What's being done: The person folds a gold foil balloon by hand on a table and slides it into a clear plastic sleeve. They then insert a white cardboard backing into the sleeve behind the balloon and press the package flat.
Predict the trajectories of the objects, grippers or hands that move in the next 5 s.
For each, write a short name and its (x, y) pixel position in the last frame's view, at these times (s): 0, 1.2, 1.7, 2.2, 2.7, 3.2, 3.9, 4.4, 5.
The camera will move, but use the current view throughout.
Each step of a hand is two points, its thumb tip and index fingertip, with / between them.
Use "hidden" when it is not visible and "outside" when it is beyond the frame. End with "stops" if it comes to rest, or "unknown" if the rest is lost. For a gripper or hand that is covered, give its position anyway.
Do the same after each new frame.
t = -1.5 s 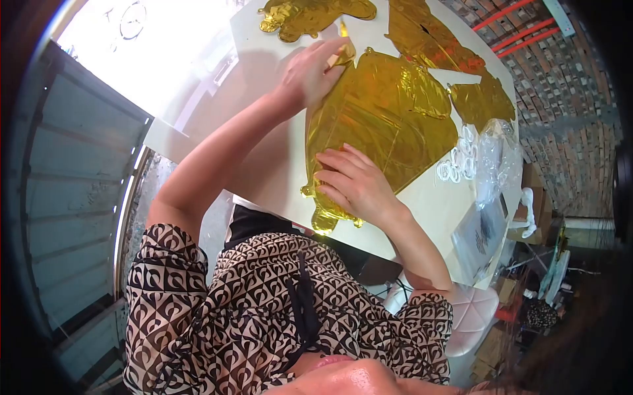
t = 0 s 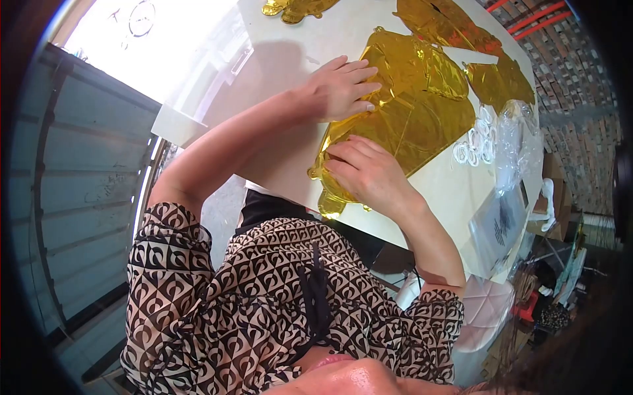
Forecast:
left hand: (366, 106)/(375, 85) (362, 99)/(378, 78) (376, 104)/(391, 83) (400, 96)/(411, 88) (405, 98)/(416, 90) stops
right hand: (337, 176)/(331, 164) (339, 180)/(326, 165) (337, 183)/(326, 168) (340, 181)/(332, 168) (464, 94)/(475, 102) (462, 92)/(466, 96) (467, 64)/(476, 72) (431, 45)/(424, 37) (448, 87)/(441, 89)

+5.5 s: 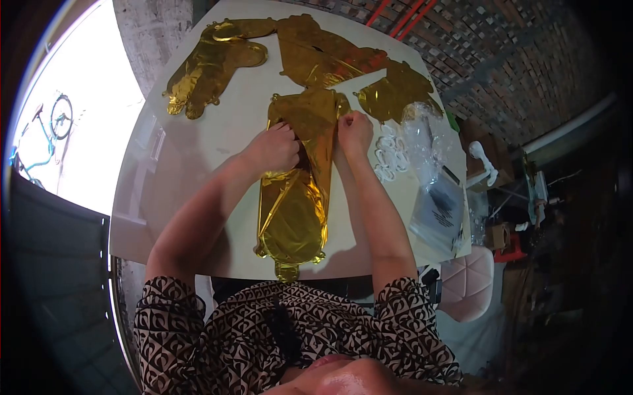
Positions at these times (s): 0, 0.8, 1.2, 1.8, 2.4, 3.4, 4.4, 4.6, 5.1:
left hand: (294, 156)/(289, 151) (305, 152)/(315, 126) (301, 153)/(308, 127) (290, 138)/(296, 126) (286, 164)/(286, 155) (300, 125)/(310, 109) (297, 120)/(306, 103) (295, 130)/(308, 118) (293, 146)/(303, 128)
right hand: (338, 120)/(347, 117) (325, 119)/(323, 103) (309, 133)/(317, 112) (300, 138)/(309, 115) (317, 133)/(315, 115) (303, 139)/(308, 115) (312, 174)/(305, 145) (313, 175)/(306, 144) (315, 157)/(314, 125)

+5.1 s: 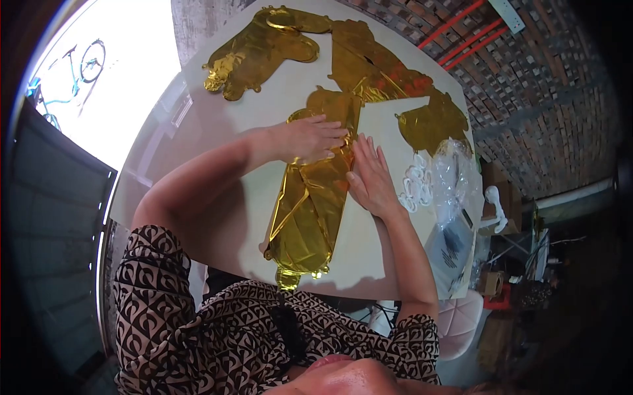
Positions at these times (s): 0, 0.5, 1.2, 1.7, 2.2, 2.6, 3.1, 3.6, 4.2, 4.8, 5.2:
left hand: (328, 155)/(341, 140) (294, 115)/(283, 108) (302, 123)/(285, 115) (317, 158)/(322, 146) (311, 150)/(319, 145) (321, 146)/(330, 123) (319, 145)/(332, 121) (314, 100)/(299, 100) (326, 98)/(331, 95) (334, 101)/(341, 94) (344, 92)/(332, 97)
right hand: (349, 173)/(355, 140) (339, 167)/(345, 137) (338, 165)/(345, 137) (338, 166)/(345, 138) (338, 167)/(332, 145) (339, 167)/(335, 144) (326, 159)/(329, 131) unknown

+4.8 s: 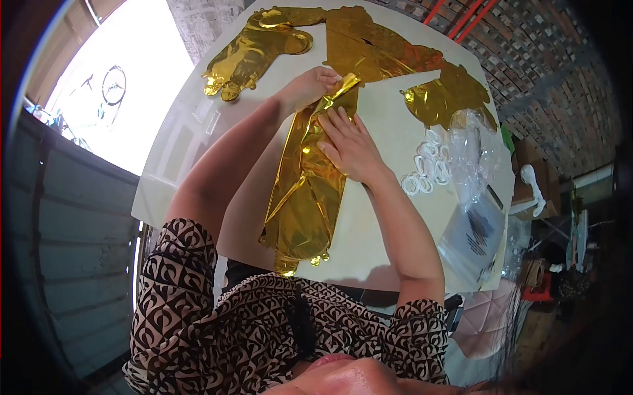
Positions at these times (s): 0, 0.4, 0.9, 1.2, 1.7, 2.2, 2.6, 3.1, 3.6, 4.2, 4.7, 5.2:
gold foil balloon: (312, 172) (310, 174) (310, 175) (310, 174) (314, 175) (313, 170) (316, 174) (313, 174) (307, 172) (316, 174) (298, 174) (305, 178)
left hand: (329, 85)/(336, 78) (335, 74)/(327, 82) (313, 75)/(309, 65) (316, 112)/(328, 94) (316, 113)/(326, 95) (316, 113)/(325, 95) (316, 113)/(325, 95) (317, 114)/(324, 96) (319, 114)/(324, 94) (318, 114)/(324, 95) (318, 115)/(326, 98) (320, 115)/(328, 99)

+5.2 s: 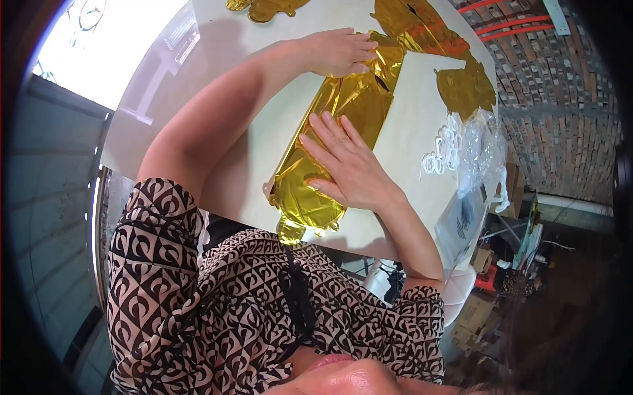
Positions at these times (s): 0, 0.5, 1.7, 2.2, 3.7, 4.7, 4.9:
gold foil balloon: (339, 133) (337, 133) (377, 79) (383, 84) (360, 85) stops
left hand: (363, 68)/(373, 53) (365, 69)/(373, 54) (351, 63)/(376, 51) (370, 77)/(354, 73) (348, 138)/(360, 102) (347, 144)/(358, 104) (343, 133)/(347, 87)
right hand: (310, 184)/(301, 136) (374, 186)/(360, 166) unknown

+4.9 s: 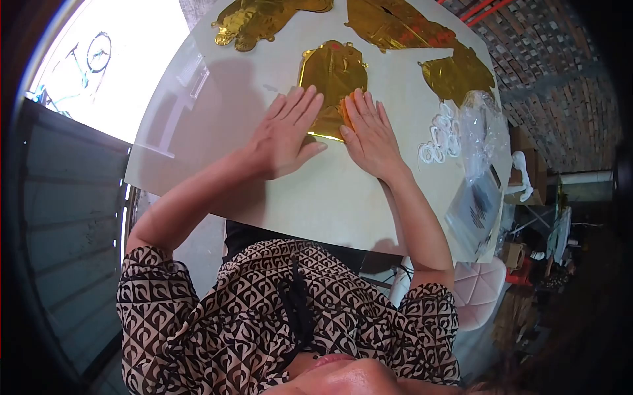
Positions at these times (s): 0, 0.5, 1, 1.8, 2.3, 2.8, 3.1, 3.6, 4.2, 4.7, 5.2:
gold foil balloon: (333, 91) (334, 93) (331, 92) (335, 93) (350, 78) (333, 191) (332, 192) (330, 193) (335, 186) (334, 182) (337, 172)
left hand: (321, 144)/(317, 98) (320, 143)/(327, 105) (324, 133)/(328, 100) (327, 139)/(328, 101) (317, 74)/(315, 62) (297, 186)/(320, 180) (346, 179)/(371, 162) (343, 183)/(368, 166) (279, 216)/(306, 199) (290, 214)/(298, 205) (297, 208)/(291, 198)
right hand: (346, 127)/(351, 97) (346, 129)/(348, 99) (344, 130)/(347, 101) (346, 84)/(348, 87) (376, 87)/(372, 75) (359, 206)/(359, 204) (357, 208)/(357, 205) (359, 222)/(352, 214) (366, 220)/(358, 212) (367, 221)/(364, 209) (364, 209)/(367, 204)

